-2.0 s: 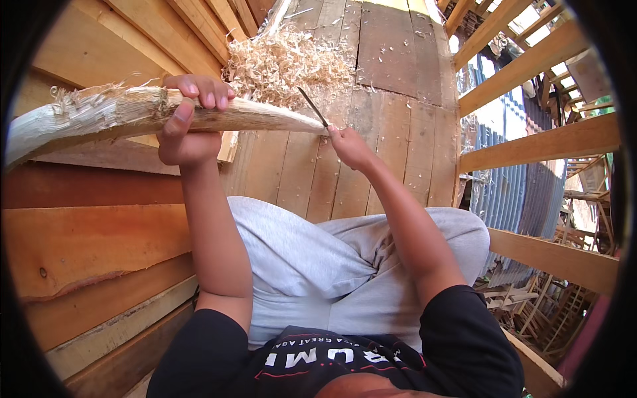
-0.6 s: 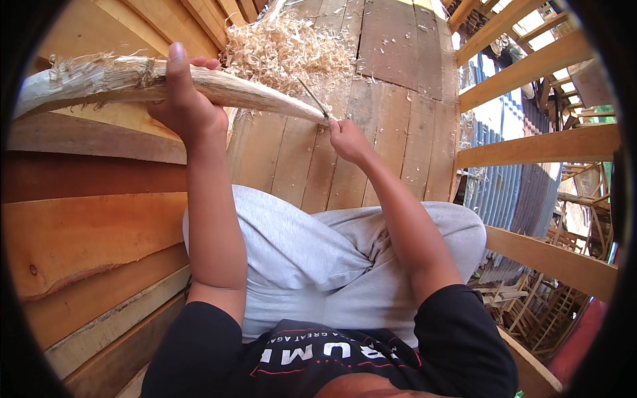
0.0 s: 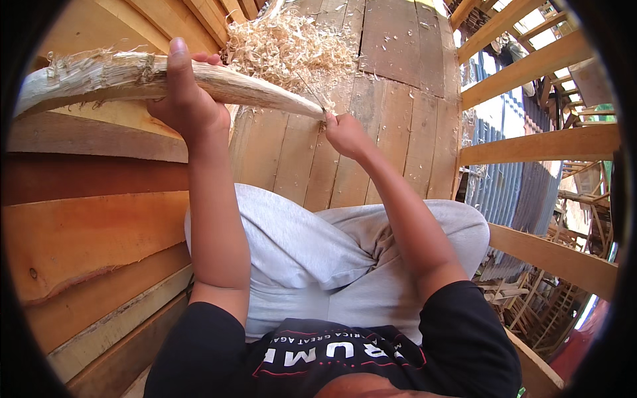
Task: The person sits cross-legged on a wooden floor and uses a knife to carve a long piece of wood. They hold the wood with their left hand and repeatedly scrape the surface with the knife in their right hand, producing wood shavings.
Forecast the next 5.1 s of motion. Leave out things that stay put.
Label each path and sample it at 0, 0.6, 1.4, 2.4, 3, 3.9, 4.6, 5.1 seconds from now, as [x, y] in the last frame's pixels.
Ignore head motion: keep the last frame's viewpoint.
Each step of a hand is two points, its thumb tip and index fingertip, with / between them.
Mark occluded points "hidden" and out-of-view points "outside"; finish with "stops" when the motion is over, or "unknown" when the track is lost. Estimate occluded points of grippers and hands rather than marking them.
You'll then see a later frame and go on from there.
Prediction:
long curved piece of wood: [162, 78] [159, 81] [185, 57] [173, 74] [136, 109] stops
knife with dark handle: [321, 105] [329, 116] [331, 115] [341, 127] [354, 117] [318, 163] [377, 143] [369, 163]
left hand: [177, 47]/[178, 56] [177, 50]/[171, 54] [214, 27]/[198, 29] [190, 42]/[182, 48] [109, 86]/[110, 90] stops
right hand: [327, 116]/[335, 132] [339, 124]/[350, 145] [336, 128]/[341, 136] [343, 132]/[353, 148] [371, 131]/[372, 129] [341, 158]/[332, 149] [383, 148]/[377, 137] [385, 156]/[379, 146]

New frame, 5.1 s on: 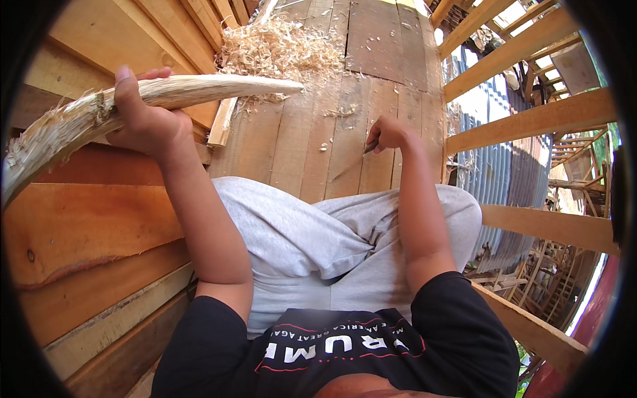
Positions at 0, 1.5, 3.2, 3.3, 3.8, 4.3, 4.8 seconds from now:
knife with dark handle: [361, 156] [362, 145] [355, 101] [343, 151] [341, 135] [350, 106] [363, 86]
left hand: [125, 71]/[121, 80] [122, 75]/[118, 84] [128, 69]/[131, 77] [126, 72]/[131, 79] [127, 70]/[135, 77] stops
right hand: [376, 149]/[370, 140] [386, 141]/[381, 132] [371, 113]/[372, 106] [362, 138]/[360, 132] [362, 129]/[358, 121] [367, 114]/[366, 104] [374, 104]/[375, 97]

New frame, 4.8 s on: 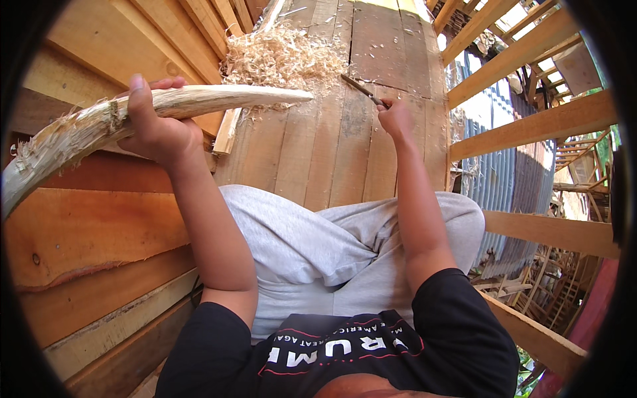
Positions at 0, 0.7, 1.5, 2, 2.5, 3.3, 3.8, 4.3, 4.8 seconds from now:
long curved piece of wood: [159, 103] [159, 118] [162, 117] [156, 128] [151, 132] [139, 126] [142, 123] [149, 102] [160, 92]
knife with dark handle: [367, 94] [327, 146] [335, 114] [313, 121] [340, 115] [309, 136] [311, 142] [325, 101] [269, 107]
left hand: [137, 80]/[143, 86] [139, 91]/[143, 96] [144, 96]/[146, 98] [131, 110]/[137, 105] [124, 114]/[134, 108] [92, 116]/[108, 121] [96, 107]/[112, 118] [159, 74]/[156, 79] [174, 76]/[173, 75]
right hand: [378, 111]/[379, 104] [346, 136]/[342, 128] [353, 125]/[352, 117] [334, 134]/[330, 125] [362, 126]/[358, 117] [333, 138]/[331, 131] [336, 140]/[335, 135] [334, 109]/[336, 122] [287, 125]/[295, 143]

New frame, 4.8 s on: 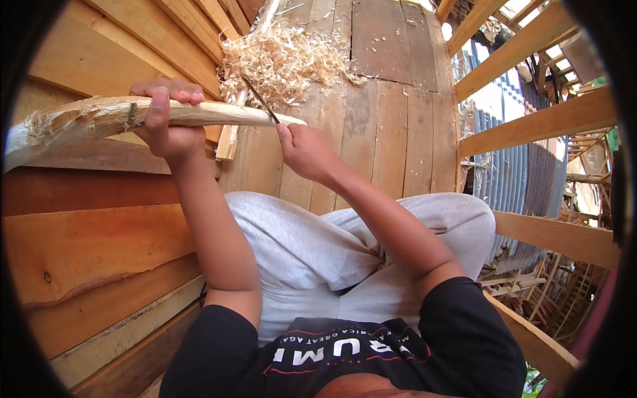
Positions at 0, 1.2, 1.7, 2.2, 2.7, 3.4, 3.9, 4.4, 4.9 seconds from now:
knife with dark handle: [269, 110] [264, 108] [294, 115] [293, 116] [277, 121] [290, 121] [281, 111] [312, 125] [284, 122]
left hand: [159, 94]/[159, 92] [161, 103]/[161, 96] [172, 99]/[170, 92] [161, 105]/[165, 95] [155, 109]/[158, 100] stops
right hand: [288, 128]/[298, 146] [281, 129]/[290, 143] [298, 126]/[306, 139] [300, 132]/[308, 139] [287, 131]/[297, 140] [298, 133]/[306, 143] [296, 133]/[305, 147] [317, 139]/[324, 149] [292, 133]/[301, 144]

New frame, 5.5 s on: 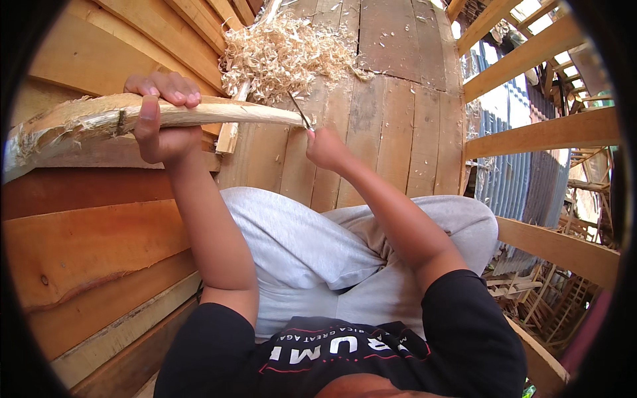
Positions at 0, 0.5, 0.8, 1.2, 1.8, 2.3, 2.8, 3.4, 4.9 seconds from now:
long curved piece of wood: [149, 110] [146, 115] [150, 106] [144, 112] [147, 114] [147, 112] [146, 122] [137, 145] [121, 163]
knife with dark handle: [303, 115] [304, 123] [300, 113] [301, 119] [307, 120] [306, 117] [310, 122] [334, 109] [313, 125]
left hand: [146, 108]/[151, 92] [150, 106]/[150, 97] [160, 102]/[159, 87] [152, 121]/[153, 98] [153, 127]/[158, 103] [150, 124]/[155, 100] [148, 134]/[153, 107] [120, 154]/[124, 131] [89, 186]/[91, 162]
right hand: [305, 133]/[313, 146] [306, 136]/[323, 153] [307, 130]/[319, 143] [307, 134]/[319, 146] [309, 133]/[320, 144] [307, 128]/[320, 140] [313, 134]/[325, 144] [351, 120]/[354, 119] [332, 128]/[334, 122]

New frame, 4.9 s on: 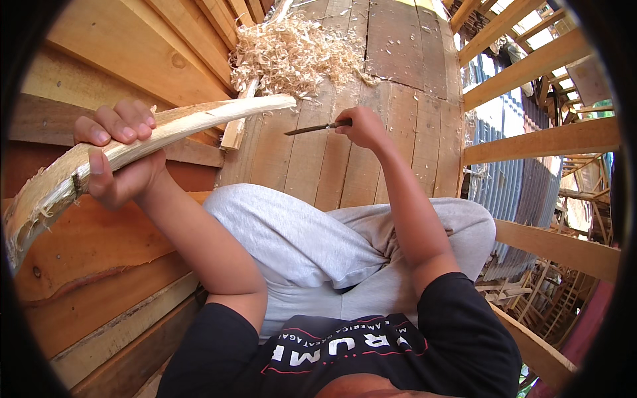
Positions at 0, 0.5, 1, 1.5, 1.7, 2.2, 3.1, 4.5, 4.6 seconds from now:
long curved piece of wood: [136, 142] [133, 140] [152, 115] [160, 82] [161, 96] [155, 92] [148, 73] [163, 86] [162, 84]
knife with dark handle: [321, 126] [344, 131] [330, 115] [301, 103] [312, 116] [292, 108] [283, 107] [323, 95] [323, 95]
left hand: [97, 164]/[102, 138] [100, 156]/[106, 133] [170, 114]/[164, 92] [186, 79]/[174, 36] [169, 95]/[158, 52] [190, 112]/[188, 46] [230, 48]/[205, 48] [212, 47]/[198, 55] [214, 48]/[199, 55]
right hand: [340, 131]/[341, 125] [361, 127]/[360, 122] [332, 123]/[339, 130] [316, 118]/[317, 134] [317, 122]/[321, 137] [310, 121]/[313, 137] [301, 123]/[302, 135] [332, 107]/[334, 128] [333, 108]/[336, 129]

